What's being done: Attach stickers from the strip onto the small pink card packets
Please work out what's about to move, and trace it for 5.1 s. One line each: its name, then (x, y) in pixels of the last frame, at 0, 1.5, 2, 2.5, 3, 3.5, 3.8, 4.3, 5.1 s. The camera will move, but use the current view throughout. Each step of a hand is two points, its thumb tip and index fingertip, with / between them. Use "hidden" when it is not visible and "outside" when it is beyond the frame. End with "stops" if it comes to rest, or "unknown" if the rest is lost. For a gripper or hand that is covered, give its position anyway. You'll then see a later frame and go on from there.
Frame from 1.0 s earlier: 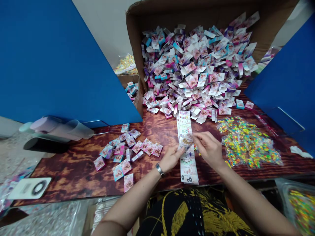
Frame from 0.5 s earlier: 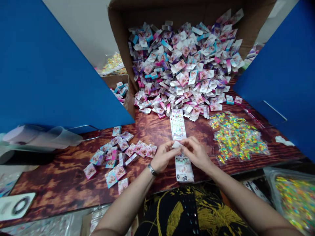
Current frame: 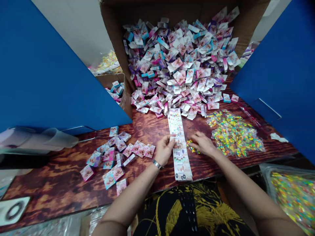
printed sticker strip: (177, 143) (181, 143) (180, 146) (177, 143) (181, 139) (175, 134) (176, 137) (177, 135) (177, 140)
small bag of colorful beads: (190, 144) (182, 145) (182, 147) (179, 146) (182, 142) (176, 138) (177, 140) (179, 137) (178, 143)
small pink card packet: hidden hidden hidden hidden (164, 114) (162, 134) (163, 133) (167, 135) (169, 140)
bunch of pink card packets: (141, 149) (129, 151) (99, 158) (104, 158) stops
left hand: (176, 140)/(176, 138) (158, 149)/(155, 135) (130, 148)/(124, 140) (160, 127)/(162, 114) (166, 120)/(165, 111) (167, 134)/(161, 124) (172, 139)/(161, 122) (174, 142)/(167, 129) (171, 147)/(174, 137)
right hand: (191, 143)/(191, 139) (185, 143)/(184, 139) (186, 146)/(185, 141) (182, 146)/(182, 141) (185, 141)/(184, 134) (178, 137)/(178, 133) (177, 138)/(178, 135) (180, 136)/(181, 133) (180, 141)/(181, 138)

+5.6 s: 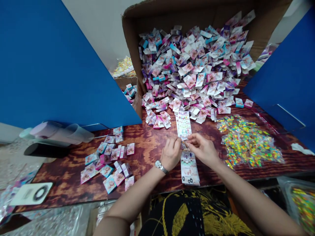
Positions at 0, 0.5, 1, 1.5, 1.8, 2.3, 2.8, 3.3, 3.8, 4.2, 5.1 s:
small pink card packet: (180, 142) (183, 142) (187, 141) (188, 141) (185, 144) (185, 145) (183, 144) (153, 148) (140, 152) stops
left hand: (181, 148)/(184, 138) (182, 147)/(185, 138) (183, 150)/(189, 140) (186, 150)/(188, 142) (183, 150)/(186, 140) (182, 149)/(184, 136) (181, 151)/(181, 136) (156, 150)/(155, 140) (175, 141)/(175, 134) (183, 148)/(183, 146) (184, 144)/(186, 143)
right hand: (189, 143)/(189, 139) (188, 145)/(186, 141) (189, 144)/(184, 138) (189, 145)/(188, 139) (188, 145)/(187, 142) (188, 144)/(184, 142) (187, 151)/(186, 138) (200, 139)/(198, 132) (185, 144)/(183, 132) (186, 143)/(183, 139) (190, 153)/(183, 148)

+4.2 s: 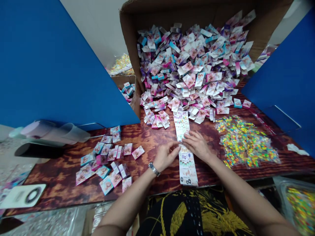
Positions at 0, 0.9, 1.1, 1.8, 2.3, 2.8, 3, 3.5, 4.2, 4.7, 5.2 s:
printed sticker strip: (185, 148) (182, 148) (181, 147) (182, 145) (180, 141) (184, 138) (185, 139) (183, 135) (178, 136) (178, 144) (180, 144)
small bag of colorful beads: hidden hidden (196, 137) (195, 138) (182, 143) (183, 139) (184, 140) (182, 136) (175, 138) (177, 145) (179, 146)
small pink card packet: hidden hidden hidden hidden hidden (164, 121) (164, 121) (167, 132) (170, 137) (175, 146) (176, 145)
left hand: (182, 149)/(182, 147) (183, 145)/(184, 144) (179, 146)/(182, 141) (182, 145)/(180, 146) (181, 142)/(180, 141) (163, 125)/(170, 116) (162, 121)/(166, 120) (166, 131)/(168, 129) (172, 142)/(173, 133) (176, 150)/(177, 139) (174, 147)/(177, 138)
right hand: (185, 143)/(182, 140) (189, 154)/(182, 149) (189, 155)/(181, 151) (197, 136)/(194, 134) (185, 143)/(184, 143) (188, 140)/(187, 140) (188, 139)/(187, 139) (185, 136)/(184, 136) (179, 137)/(178, 137) (179, 144)/(180, 143) (181, 144)/(180, 142)

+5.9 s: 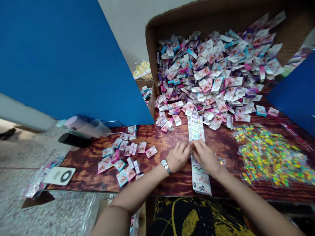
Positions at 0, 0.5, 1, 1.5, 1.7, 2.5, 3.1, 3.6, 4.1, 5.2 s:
small pink card packet: (191, 147) (193, 149) (196, 151) (198, 146) (198, 145) (195, 147) (194, 149) (195, 149) (191, 146) (171, 148)
left hand: (189, 152)/(191, 145) (195, 159)/(195, 149) (197, 157)/(195, 144) (195, 152)/(199, 143) (194, 152)/(199, 142) (193, 152)/(195, 140) (193, 155)/(195, 143) (192, 154)/(193, 141) (190, 153)/(188, 140) (192, 149)/(200, 154)

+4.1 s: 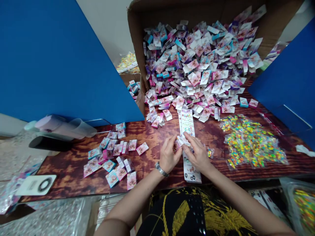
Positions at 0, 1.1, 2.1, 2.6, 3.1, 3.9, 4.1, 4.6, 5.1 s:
printed sticker strip: (189, 146) (185, 146) (182, 147) (185, 147) (184, 143) (189, 142) (190, 141) (191, 143) (186, 135)
small bag of colorful beads: hidden hidden hidden (201, 145) (205, 145) (188, 142) (189, 142) (190, 145) (184, 137)
small pink card packet: (181, 140) (162, 143) (162, 143) (162, 143) (162, 143) (157, 143) (148, 159) stops
small pink card packet: hidden hidden hidden hidden hidden (159, 118) (159, 118) (165, 128) (172, 134)
small pink card packet: hidden hidden hidden hidden hidden (155, 122) (155, 122) (147, 128) (146, 132)
left hand: (180, 147)/(178, 135) (182, 143)/(190, 147) (181, 145)/(185, 140) (185, 146)/(185, 143) (183, 143)/(182, 139) (171, 147)/(170, 143) (160, 136)/(160, 134) (167, 130)/(167, 129) (172, 138)/(171, 131)
right hand: (185, 147)/(183, 135) (194, 157)/(187, 156) (189, 154)/(183, 152) (200, 142)/(199, 138) (204, 140)/(204, 137) (193, 141)/(193, 140) (194, 142)/(194, 140) (196, 144)/(196, 142) (188, 136)/(189, 135)

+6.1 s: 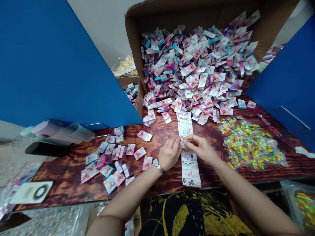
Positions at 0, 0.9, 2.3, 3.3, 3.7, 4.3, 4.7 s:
left hand: (180, 148)/(182, 138) (181, 151)/(185, 142) (183, 151)/(185, 139) (184, 152)/(185, 139) (183, 151)/(182, 136) (180, 153)/(181, 138) (184, 155)/(182, 141)
right hand: (186, 144)/(183, 142) (189, 146)/(186, 142) (188, 146)/(186, 143) (186, 146)/(185, 146) (189, 151)/(187, 139) (185, 154)/(182, 142) (187, 152)/(182, 145)

